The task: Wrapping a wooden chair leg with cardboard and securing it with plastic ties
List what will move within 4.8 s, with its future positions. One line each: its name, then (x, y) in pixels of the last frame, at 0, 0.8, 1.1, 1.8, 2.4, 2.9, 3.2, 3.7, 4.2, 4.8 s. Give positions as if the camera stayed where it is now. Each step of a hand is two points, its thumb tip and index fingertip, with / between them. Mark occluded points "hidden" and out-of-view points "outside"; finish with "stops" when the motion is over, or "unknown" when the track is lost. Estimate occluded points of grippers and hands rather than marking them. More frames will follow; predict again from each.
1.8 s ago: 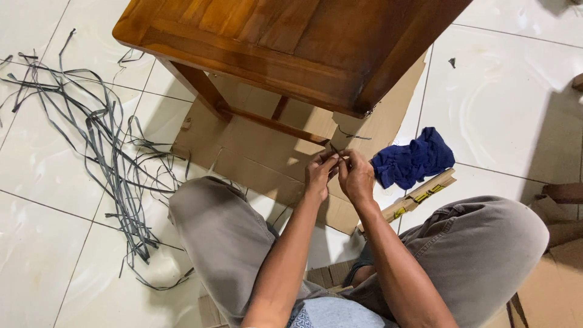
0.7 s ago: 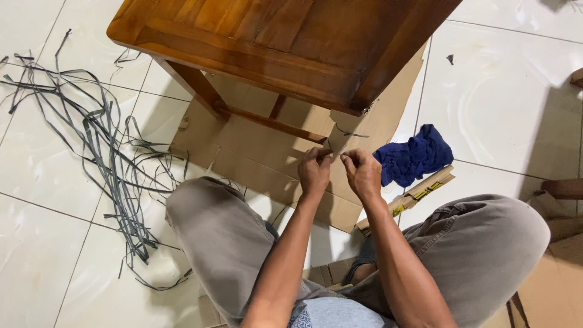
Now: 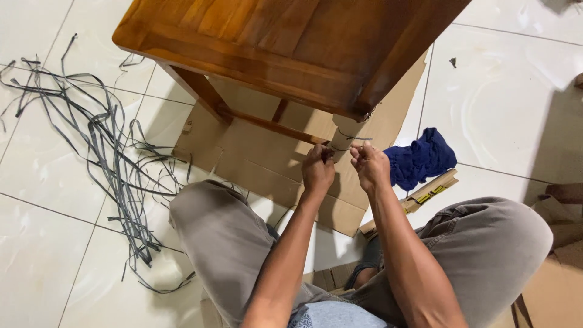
left hand: (332, 157)/(329, 153) (335, 163)/(338, 162) (339, 165)/(342, 161) (341, 157)/(345, 154) (337, 157)/(342, 155) (338, 158)/(334, 156) (339, 162)/(339, 162) (341, 157)/(342, 158) (342, 152)/(341, 156) (341, 151)/(340, 152)
right hand: (365, 141)/(360, 144) (360, 127)/(362, 132) (359, 128)/(362, 132) (367, 130)/(368, 136) (354, 147)/(356, 146) (343, 155)/(344, 154) (343, 157)/(343, 152) (345, 156)/(343, 153) (345, 156)/(342, 152) (345, 152)/(349, 152)

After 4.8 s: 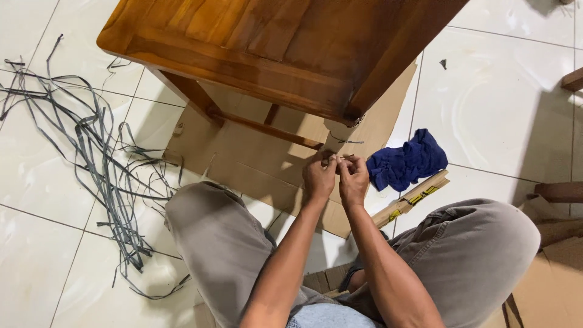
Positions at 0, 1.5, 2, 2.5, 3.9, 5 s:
short dark plastic tie: (336, 157) (333, 155) (334, 155) (338, 155) (327, 145) (327, 145)
left hand: (335, 156)/(333, 157) (331, 160)/(333, 160) (332, 158)/(333, 156) (329, 159)/(328, 155) (303, 185)/(304, 182) (221, 222)/(217, 220)
right hand: (339, 157)/(342, 157) (338, 160)/(336, 157) (337, 160)/(337, 157) (348, 157)/(353, 156) (320, 188)/(319, 188) (277, 201)/(278, 200)

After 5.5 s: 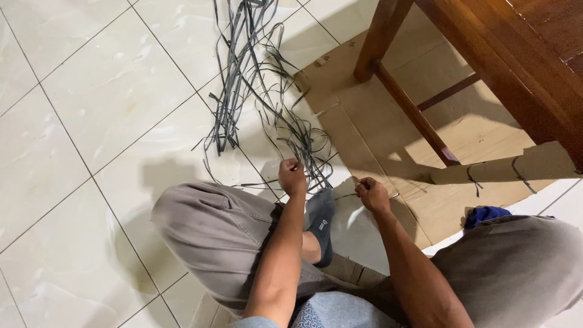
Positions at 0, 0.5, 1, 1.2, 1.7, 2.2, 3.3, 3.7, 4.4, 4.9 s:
thin dark plastic tie: hidden (314, 151) (345, 153) (344, 146) (353, 155) (352, 164) (372, 163) (419, 166) (520, 235) (555, 224)
left hand: (300, 163)/(296, 161) (318, 149)/(319, 148) (345, 167)/(344, 166) (339, 161)/(341, 161) (317, 147)/(319, 146) (323, 149)/(319, 149) (359, 169)/(355, 170) (345, 164)/(341, 165) (496, 161)/(493, 152) (509, 160)/(518, 153)
right hand: (357, 187)/(358, 185) (359, 168)/(358, 167) (346, 160)/(347, 158) (363, 150)/(365, 149) (371, 167)/(370, 167) (367, 169)/(371, 166) (383, 153)/(382, 155) (422, 163)/(421, 165) (579, 219)/(565, 224) outside

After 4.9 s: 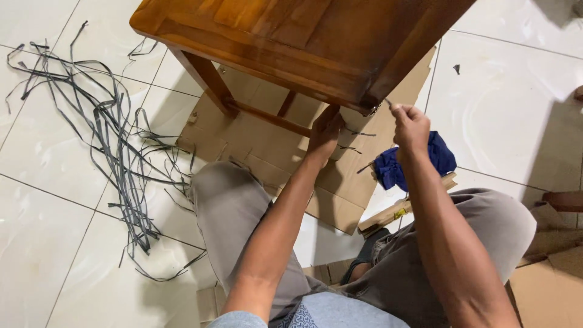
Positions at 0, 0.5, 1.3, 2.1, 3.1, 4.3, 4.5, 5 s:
thin dark plastic tie: (394, 141) (382, 151) (339, 149) (334, 146) (340, 162) (338, 174) stops
left hand: (341, 115)/(346, 107) (338, 129)/(340, 123) (324, 152)/(325, 154) (321, 145)/(325, 133) (328, 163)/(329, 165) (338, 179)/(338, 177) (338, 178)/(338, 176) (336, 184)/(340, 177)
right hand: (395, 107)/(394, 110) (382, 125)/(381, 127) (362, 141)/(358, 146) (344, 144)/(346, 138) (348, 161)/(348, 161) (340, 194)/(336, 191) (347, 178)/(346, 174) (342, 171)/(343, 167)

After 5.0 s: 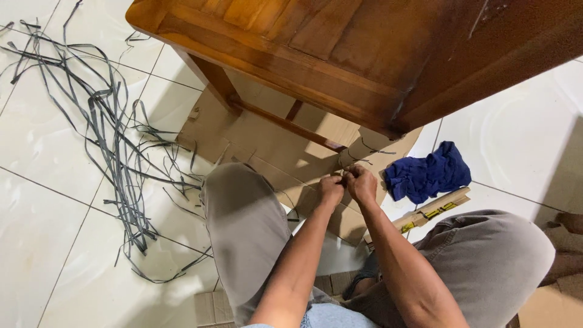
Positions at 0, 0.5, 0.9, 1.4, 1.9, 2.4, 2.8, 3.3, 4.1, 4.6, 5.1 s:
left hand: (340, 186)/(344, 179) (339, 179)/(341, 175) (341, 179)/(342, 175) (345, 176)/(343, 174) (342, 177)/(343, 174) (340, 178)/(342, 178) (341, 177)/(342, 177) (343, 169)/(338, 172) (344, 178)/(345, 173) (346, 178)/(347, 174) (335, 171)/(335, 171)
right hand: (347, 174)/(348, 169) (350, 184)/(346, 181) (352, 188)/(346, 186) (348, 183)/(349, 178) (351, 180)/(348, 175) (349, 180)/(346, 174) (349, 179)/(347, 176) (352, 177)/(351, 176) stops

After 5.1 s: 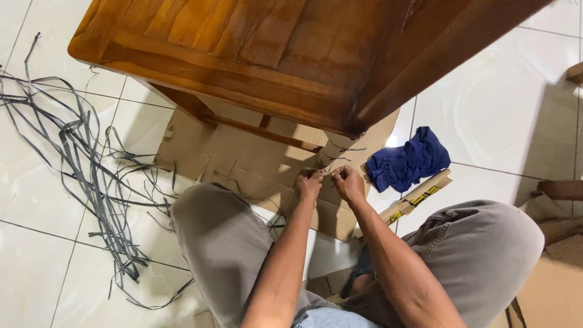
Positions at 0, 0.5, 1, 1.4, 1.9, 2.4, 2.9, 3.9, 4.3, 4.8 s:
left hand: (317, 171)/(317, 171) (313, 167)/(311, 169) (309, 166)/(305, 166) (311, 171)/(303, 173) (327, 176)/(326, 177) (326, 179)/(326, 178) (323, 182)/(324, 180) (318, 171)/(314, 171) (314, 168)/(320, 170) (322, 165)/(321, 167)
right hand: (332, 176)/(333, 176) (341, 171)/(341, 170) (335, 173)/(337, 174) (339, 173)/(341, 175) (328, 187)/(327, 187) (328, 172)/(328, 173) stops

